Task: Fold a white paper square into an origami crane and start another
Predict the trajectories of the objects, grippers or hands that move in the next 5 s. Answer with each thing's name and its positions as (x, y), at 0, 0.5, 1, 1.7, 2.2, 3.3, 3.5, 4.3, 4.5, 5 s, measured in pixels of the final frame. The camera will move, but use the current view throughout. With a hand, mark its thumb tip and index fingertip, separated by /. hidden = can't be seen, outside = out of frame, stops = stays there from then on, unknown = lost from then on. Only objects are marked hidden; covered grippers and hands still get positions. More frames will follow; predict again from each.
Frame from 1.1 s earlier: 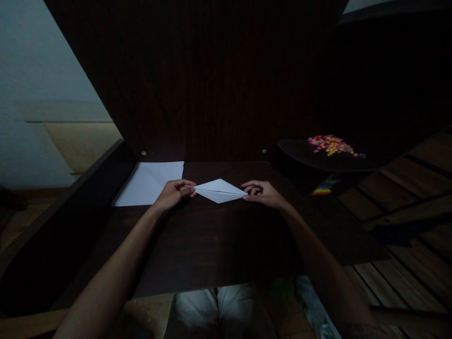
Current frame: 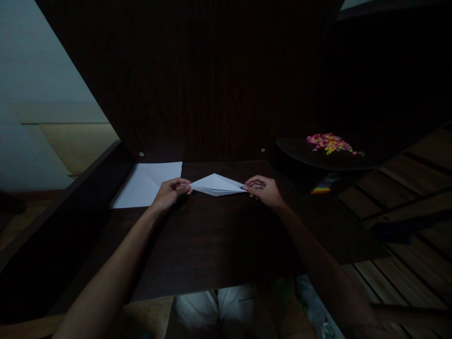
folded white origami paper: (215, 185) (215, 184) (215, 185) (217, 188) (218, 196) (218, 202) (217, 203) (214, 202) stops
left hand: (194, 187)/(191, 184) (194, 186)/(190, 183) (193, 186)/(190, 183) (195, 188)/(193, 186) (208, 197)/(211, 188) (217, 203)/(217, 193) (217, 206)/(215, 193) (216, 208)/(209, 194) stops
right hand: (243, 188)/(246, 186) (242, 187)/(245, 186) (243, 191)/(245, 184) (238, 190)/(239, 185) (235, 195)/(239, 193) (218, 195)/(217, 195) (218, 195)/(217, 198) (214, 202)/(211, 189) stops

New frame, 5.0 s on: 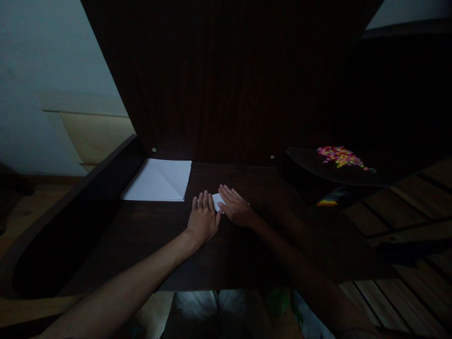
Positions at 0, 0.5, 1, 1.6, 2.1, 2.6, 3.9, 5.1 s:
left hand: (221, 211)/(213, 195) (224, 216)/(218, 200) (225, 209)/(219, 201) (221, 200)/(222, 194) (221, 200)/(224, 190) (215, 198)/(223, 197) (220, 199)/(223, 197) (219, 199)/(222, 199)
right hand: (220, 205)/(218, 191) (221, 205)/(217, 191) (224, 200)/(220, 191) (225, 200)/(221, 192) (227, 197)/(224, 192) (228, 198)/(224, 197) (225, 199)/(223, 198) (224, 196)/(223, 195)

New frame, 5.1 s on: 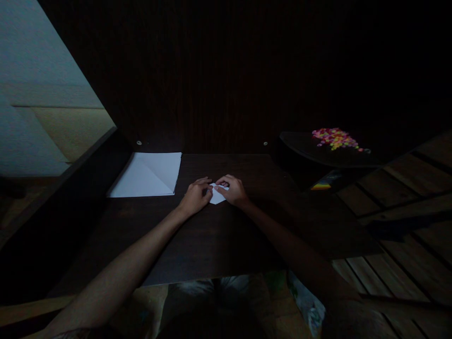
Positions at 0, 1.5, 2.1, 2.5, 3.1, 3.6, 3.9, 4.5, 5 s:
left hand: (211, 190)/(214, 190) (214, 200)/(217, 188) (214, 200)/(214, 188) (213, 199)/(215, 187) (213, 200)/(216, 186) (214, 200)/(216, 188) (213, 201)/(214, 188) (213, 201)/(205, 188) (212, 199)/(213, 189)
right hand: (216, 187)/(215, 186) (217, 191)/(211, 190) (220, 196)/(211, 189) (220, 195)/(211, 187) (222, 196)/(210, 188) (222, 196)/(211, 189) (222, 198)/(216, 188) (223, 198)/(224, 188) (222, 203)/(217, 193)

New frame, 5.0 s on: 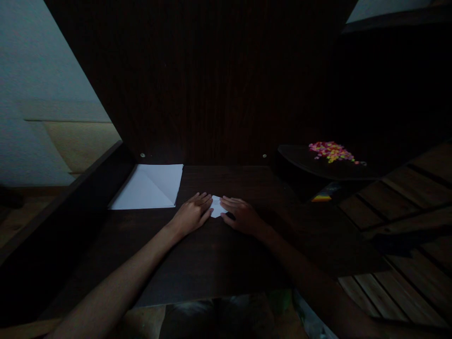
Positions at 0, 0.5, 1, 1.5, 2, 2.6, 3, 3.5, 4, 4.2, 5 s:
left hand: (213, 211)/(214, 201) (216, 218)/(219, 212) (215, 214)/(218, 211) (214, 211)/(214, 213) (213, 209)/(216, 207) (212, 208)/(216, 209) (209, 210)/(220, 210) (204, 211)/(219, 213) (216, 222)/(218, 212) (217, 220)/(220, 211) (216, 217)/(217, 210)
right hand: (223, 215)/(218, 204) (219, 219)/(216, 213) (219, 213)/(218, 216) (219, 209)/(224, 212) (219, 208)/(224, 210) (219, 209)/(223, 210) (221, 210)/(225, 209) (228, 211)/(226, 205) (222, 219)/(218, 207) stops

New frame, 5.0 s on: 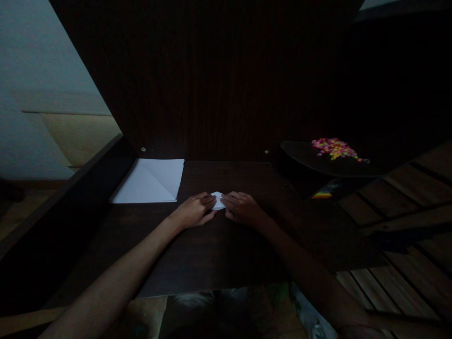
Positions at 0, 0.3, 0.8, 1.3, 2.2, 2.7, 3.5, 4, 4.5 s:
folded white origami paper: (218, 202) (220, 200) (221, 206) (221, 205) (221, 210) stops
left hand: (217, 212)/(218, 205) (214, 201)/(220, 198) (219, 203)/(214, 205) (217, 197)/(215, 202) (220, 205)/(220, 200) (214, 204)/(219, 203) (209, 207)/(218, 206) (214, 211)/(217, 210) (212, 211)/(216, 211)
right hand: (226, 211)/(219, 203) (226, 199)/(221, 198) (226, 201)/(225, 203) (226, 201)/(224, 200) (222, 203)/(220, 199) (223, 203)/(221, 204) (232, 206)/(224, 210) (230, 206)/(221, 205) (225, 208)/(223, 209)

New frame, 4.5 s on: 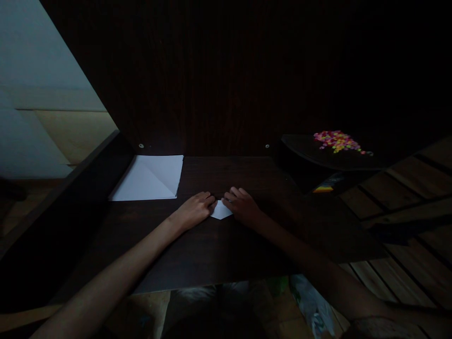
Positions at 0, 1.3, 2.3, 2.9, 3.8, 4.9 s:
folded white origami paper: (221, 209) (219, 197) (220, 204) (223, 201) (225, 203) (226, 209)
left hand: (212, 207)/(217, 207) (211, 202)/(213, 192) (214, 200)/(212, 196) (219, 204)/(221, 195) (219, 199)/(218, 201) (223, 207)/(221, 209)
right hand: (226, 204)/(223, 205) (232, 200)/(222, 190) (225, 198)/(224, 193) (228, 193)/(226, 192) (229, 193)/(228, 194) (227, 199)/(228, 203)

